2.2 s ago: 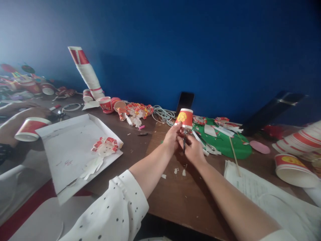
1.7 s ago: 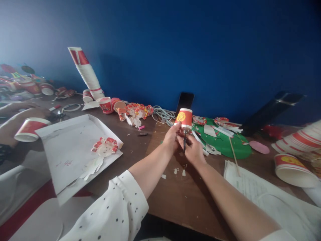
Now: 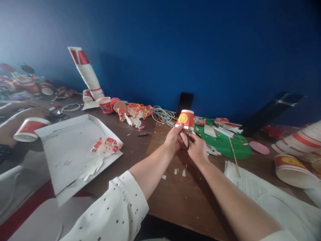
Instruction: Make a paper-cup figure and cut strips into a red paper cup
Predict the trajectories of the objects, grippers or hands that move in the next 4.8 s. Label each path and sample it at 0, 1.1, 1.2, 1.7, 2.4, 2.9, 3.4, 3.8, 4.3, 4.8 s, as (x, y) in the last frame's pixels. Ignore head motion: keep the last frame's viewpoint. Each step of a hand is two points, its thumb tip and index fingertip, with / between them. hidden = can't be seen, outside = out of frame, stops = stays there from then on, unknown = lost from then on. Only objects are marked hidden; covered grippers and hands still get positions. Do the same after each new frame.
red paper cup with yellow logo: (186, 120) (187, 120) (187, 120) (187, 121) (186, 121) (179, 116) (183, 117) stops
left hand: (182, 123)/(181, 128) (181, 122)/(182, 128) (180, 121)/(181, 128) (182, 123)/(179, 128) (181, 123)/(179, 125) (177, 120)/(176, 122) (180, 122)/(179, 126) stops
right hand: (182, 134)/(181, 134) (185, 132)/(184, 138) (185, 132)/(185, 139) (186, 132)/(187, 141) (185, 133)/(187, 142) (178, 140)/(179, 139) (178, 139)/(179, 136) stops

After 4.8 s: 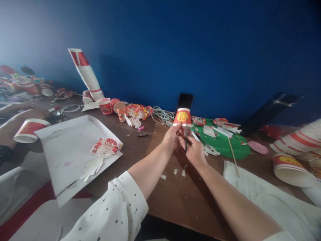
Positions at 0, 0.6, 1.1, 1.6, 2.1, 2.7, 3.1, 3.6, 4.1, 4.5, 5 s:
right hand: (179, 138)/(178, 137) (181, 135)/(180, 139) (181, 135)/(180, 136) (183, 134)/(182, 139) (184, 133)/(184, 139) (184, 133)/(184, 139) (180, 138)/(180, 138) (178, 142)/(177, 139) (179, 141)/(179, 139) stops

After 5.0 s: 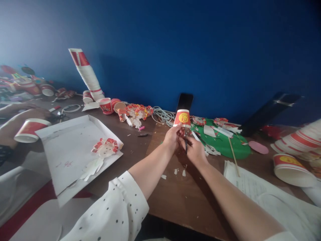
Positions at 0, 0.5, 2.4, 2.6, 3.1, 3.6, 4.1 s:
red paper cup with yellow logo: (182, 118) (186, 120) hidden (189, 123) (189, 122) (188, 122) (185, 121)
black-handled scissors: (186, 139) (187, 138) (190, 137) stops
right hand: (180, 139)/(179, 139) (181, 137)/(180, 136) (184, 134)/(183, 136) (184, 134)/(183, 136) (184, 133)/(183, 139) (185, 132)/(186, 142) (185, 133)/(185, 142)

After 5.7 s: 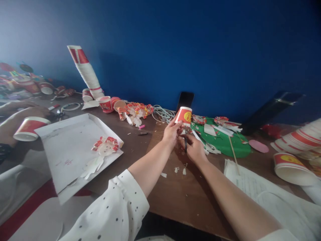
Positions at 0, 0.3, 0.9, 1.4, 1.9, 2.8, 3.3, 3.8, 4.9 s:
red paper cup with yellow logo: (184, 116) (183, 116) (184, 117) (184, 117) (183, 117) (186, 119) (189, 120) (190, 121) (185, 118)
black-handled scissors: (186, 139) (186, 139) (187, 139) (188, 139) (188, 139) (189, 137) (191, 136) (192, 136) (188, 140)
left hand: (183, 121)/(179, 115) (182, 121)/(178, 115) (183, 121)/(180, 116) (183, 122)/(180, 117) (183, 122)/(180, 117) (186, 123)/(183, 119) (189, 124)/(186, 119) (189, 125)/(185, 119) (182, 120)/(179, 125)

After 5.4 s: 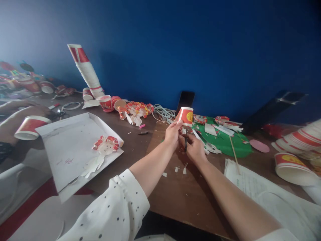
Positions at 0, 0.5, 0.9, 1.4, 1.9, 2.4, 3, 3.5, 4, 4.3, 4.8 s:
red paper cup with yellow logo: (185, 116) (184, 117) (184, 117) (187, 118) (188, 119) (192, 121) stops
black-handled scissors: (187, 139) (186, 139) (187, 138) (188, 137) (189, 136) (192, 136) (193, 136) (193, 135) stops
left hand: (183, 118)/(180, 125) (183, 119)/(180, 126) (183, 119)/(180, 125) (186, 121)/(182, 127) (186, 121)/(182, 127) (190, 124)/(187, 128) (189, 123)/(186, 127) (186, 122)/(186, 127) unknown

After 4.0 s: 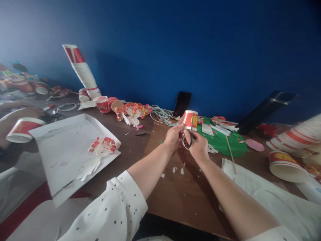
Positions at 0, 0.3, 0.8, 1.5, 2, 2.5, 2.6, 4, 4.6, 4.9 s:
red paper cup with yellow logo: (189, 120) (189, 120) (188, 120) (183, 117) (184, 117) (184, 118) (184, 118) (186, 120) (187, 121) (189, 121)
black-handled scissors: (191, 135) (192, 134) (193, 135) (184, 140) (185, 140) (185, 139) (185, 139) (187, 138) (189, 136) (190, 136)
right hand: (185, 131)/(184, 137) (185, 130)/(185, 137) (186, 130)/(186, 138) (176, 139)/(176, 137) (178, 137)/(178, 136) (178, 136)/(178, 138) (178, 136)/(177, 137) (180, 135)/(179, 136) (181, 133)/(181, 136) (182, 133)/(183, 134)

